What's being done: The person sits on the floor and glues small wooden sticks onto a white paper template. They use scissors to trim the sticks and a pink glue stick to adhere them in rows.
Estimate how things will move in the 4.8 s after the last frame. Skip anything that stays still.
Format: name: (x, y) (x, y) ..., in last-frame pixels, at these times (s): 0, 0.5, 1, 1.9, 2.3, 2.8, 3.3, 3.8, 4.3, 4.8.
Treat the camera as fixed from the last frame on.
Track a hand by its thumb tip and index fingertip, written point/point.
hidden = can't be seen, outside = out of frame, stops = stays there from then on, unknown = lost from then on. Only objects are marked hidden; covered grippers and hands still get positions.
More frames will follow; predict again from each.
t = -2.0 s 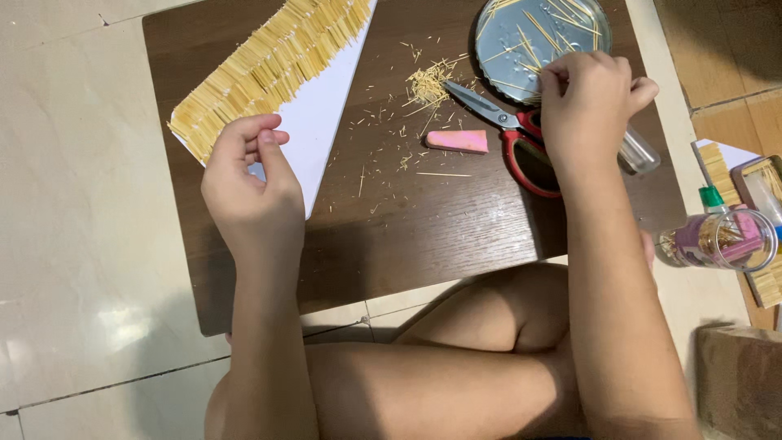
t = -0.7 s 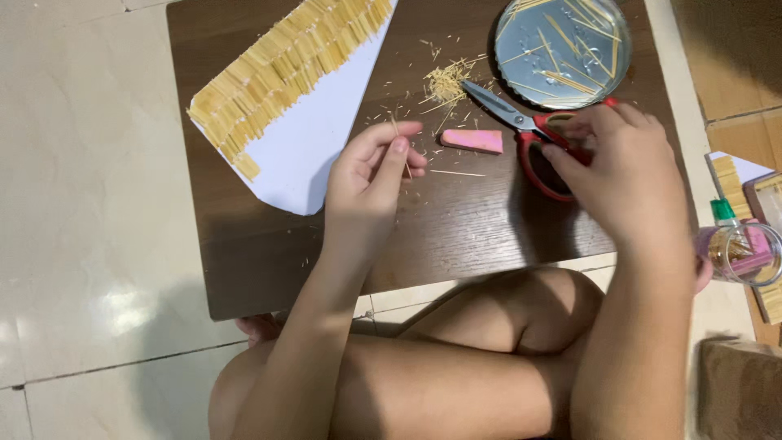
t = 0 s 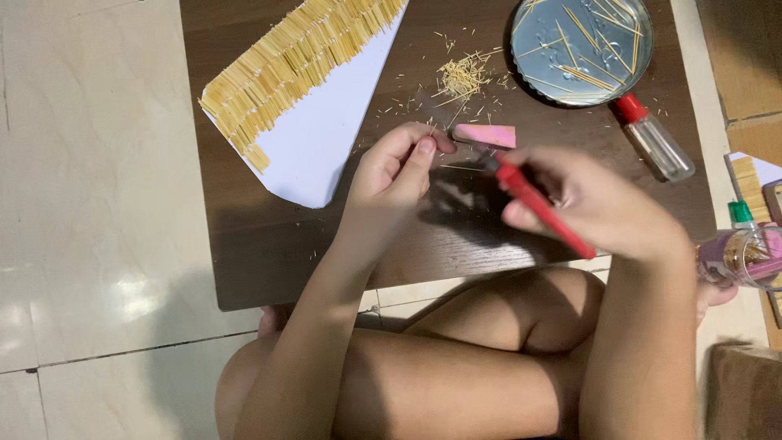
red-handled scissors: (497, 165) (483, 171) (489, 170) (477, 143) (590, 101) (581, 105) stops
wooden toothpick: (437, 139) (444, 149) (436, 141) (421, 129) (409, 116) (434, 136) (447, 139) stops
left hand: (431, 142)/(450, 150) (434, 152)/(449, 170) (435, 154)/(453, 159) (413, 140)/(417, 130) (401, 127)/(406, 117) (434, 143)/(429, 137) (433, 145)/(435, 143) (434, 147)/(434, 148) stops
right hand: (502, 218)/(493, 174) (479, 207)/(491, 213) (482, 201)/(521, 220) (468, 167)/(496, 201) (584, 131)/(605, 149) (491, 129)/(500, 92) (468, 139)/(473, 143) (458, 143)/(456, 140) (452, 139)/(457, 139) (452, 145)/(459, 150)

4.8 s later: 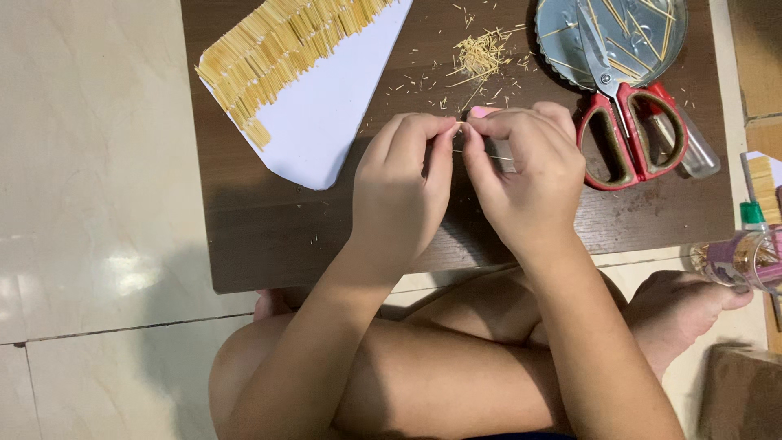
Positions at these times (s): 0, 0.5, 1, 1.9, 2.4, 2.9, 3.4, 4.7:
wooden toothpick: (459, 123) (460, 123) (469, 134) (468, 163) (464, 132) (453, 122) (459, 122) (449, 123)
left hand: (447, 129)/(450, 131) (446, 132)/(450, 131) (455, 136)/(464, 139) (451, 163)/(459, 168) (450, 139)/(454, 140) (436, 126)/(442, 131) (441, 125)/(450, 126) (433, 131)/(444, 134)
right hand: (469, 127)/(476, 132) (467, 126)/(475, 134) (478, 132)/(476, 132) (481, 157)/(477, 164) (471, 133)/(475, 132) (466, 129)/(462, 122) (468, 125)/(471, 122) (461, 127)/(456, 131)

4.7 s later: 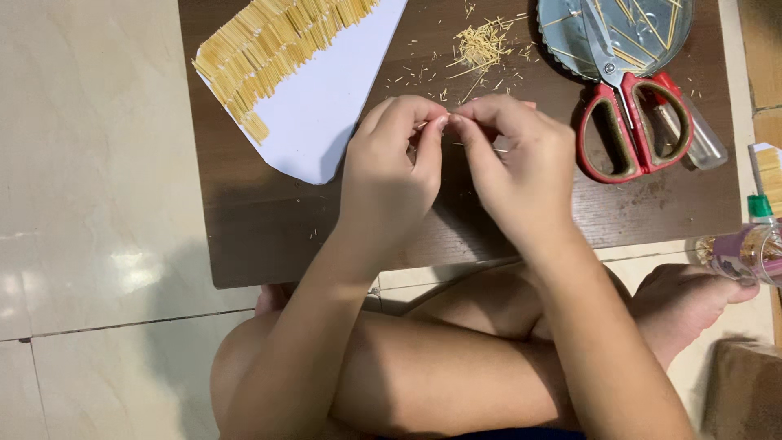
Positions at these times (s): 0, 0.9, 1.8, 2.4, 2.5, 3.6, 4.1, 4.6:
wooden toothpick: (448, 115) (464, 159) (451, 146) (470, 131) (458, 115) (456, 114) (446, 112) (443, 106)
left hand: (432, 123)/(443, 126) (451, 160)/(456, 163) (424, 154)/(431, 161) (453, 133)/(461, 134) (446, 122)/(449, 119) (453, 128)/(453, 115) (451, 124)/(450, 110) (434, 109)/(440, 104)
right hand: (461, 118)/(455, 123) (475, 157)/(475, 167) (463, 150)/(461, 154) (474, 132)/(473, 134) (465, 117)/(468, 124) (464, 121)/(466, 109) (462, 119)/(447, 107) (461, 114)/(460, 108)

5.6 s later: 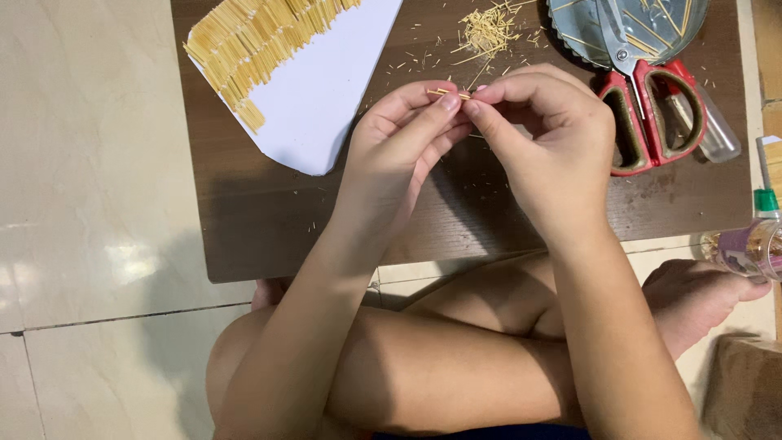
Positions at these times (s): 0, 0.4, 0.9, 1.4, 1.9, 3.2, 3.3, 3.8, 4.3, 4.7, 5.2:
pink sanding block: hidden hidden (504, 97) (474, 96) (475, 87) (466, 98) (474, 88) (469, 98) (474, 93) (474, 95) (504, 85)
wooden toothpick: (450, 94) (438, 93) (429, 84) (442, 99) (445, 96) (437, 115) (442, 100) (435, 106) (440, 98) (440, 105) (445, 88)
left hand: (450, 103)/(455, 91) (445, 101)/(448, 99) (427, 97)/(433, 86) (447, 107)/(454, 99) (444, 105)/(447, 97) (437, 107)/(423, 104) (436, 107)/(426, 104) (433, 112)/(418, 106) (432, 106)/(417, 116) (441, 109)/(414, 107) (435, 98)/(415, 99)
right hand: (469, 98)/(477, 98) (457, 107)/(464, 107) (502, 111)/(500, 80) (475, 101)/(468, 81) (480, 87)/(474, 70) (473, 103)/(467, 91) (483, 92)/(475, 78) (474, 103)/(473, 92) (471, 94)/(475, 89) (477, 102)/(475, 90) (530, 88)/(512, 52)

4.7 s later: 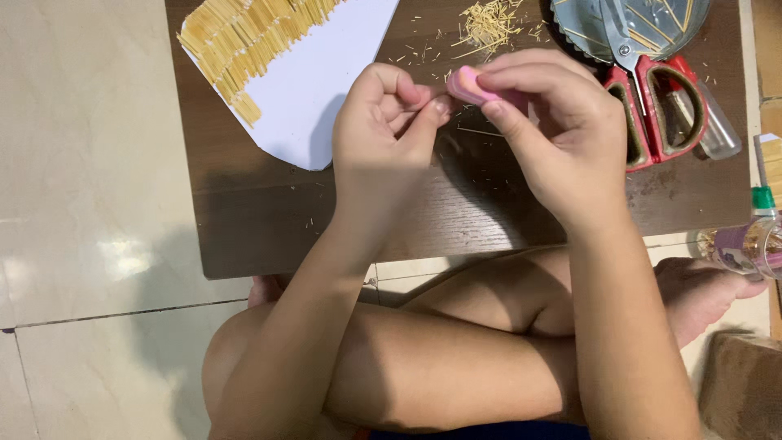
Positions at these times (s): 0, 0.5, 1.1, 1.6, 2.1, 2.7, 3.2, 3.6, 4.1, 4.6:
pink sanding block: (478, 88) (507, 78) (502, 87) (508, 90) (512, 92) (486, 88) (479, 98) (471, 99) (491, 91) (502, 83)
wooden toothpick: (442, 99) (447, 81) (452, 83) (451, 83) (452, 87) (454, 90) (442, 97) (437, 96) (440, 87) (442, 89)
right hand: (480, 96)/(478, 83) (535, 82)/(516, 45) (528, 91)/(507, 57) (489, 117)/(511, 57) (492, 115)/(499, 67) (484, 103)/(485, 61) (468, 104)/(473, 77) (462, 109)/(465, 78) (490, 89)/(486, 59) (489, 92)/(487, 60)

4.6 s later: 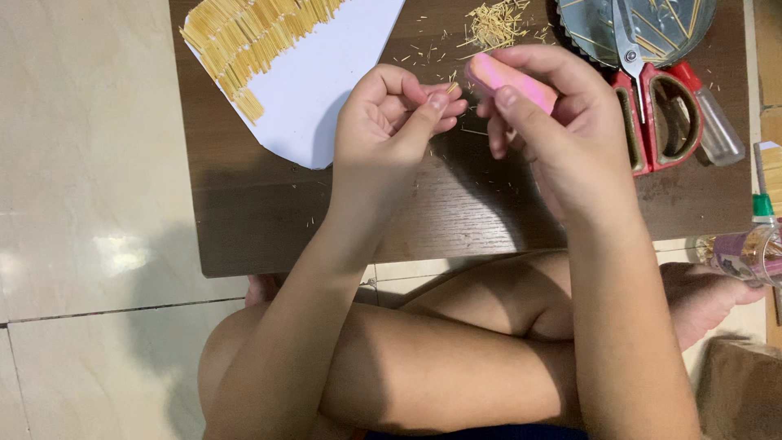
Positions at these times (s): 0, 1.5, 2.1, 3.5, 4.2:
pink sanding block: (511, 84) (502, 84) (489, 96) (490, 111) (495, 108)
wooden toothpick: (450, 89) (450, 96) (446, 101) (440, 106) (445, 107)
right hand: (497, 93)/(495, 61) (498, 87)/(503, 63) (480, 104)/(487, 79) (480, 121)/(482, 96) (485, 117)/(487, 90)

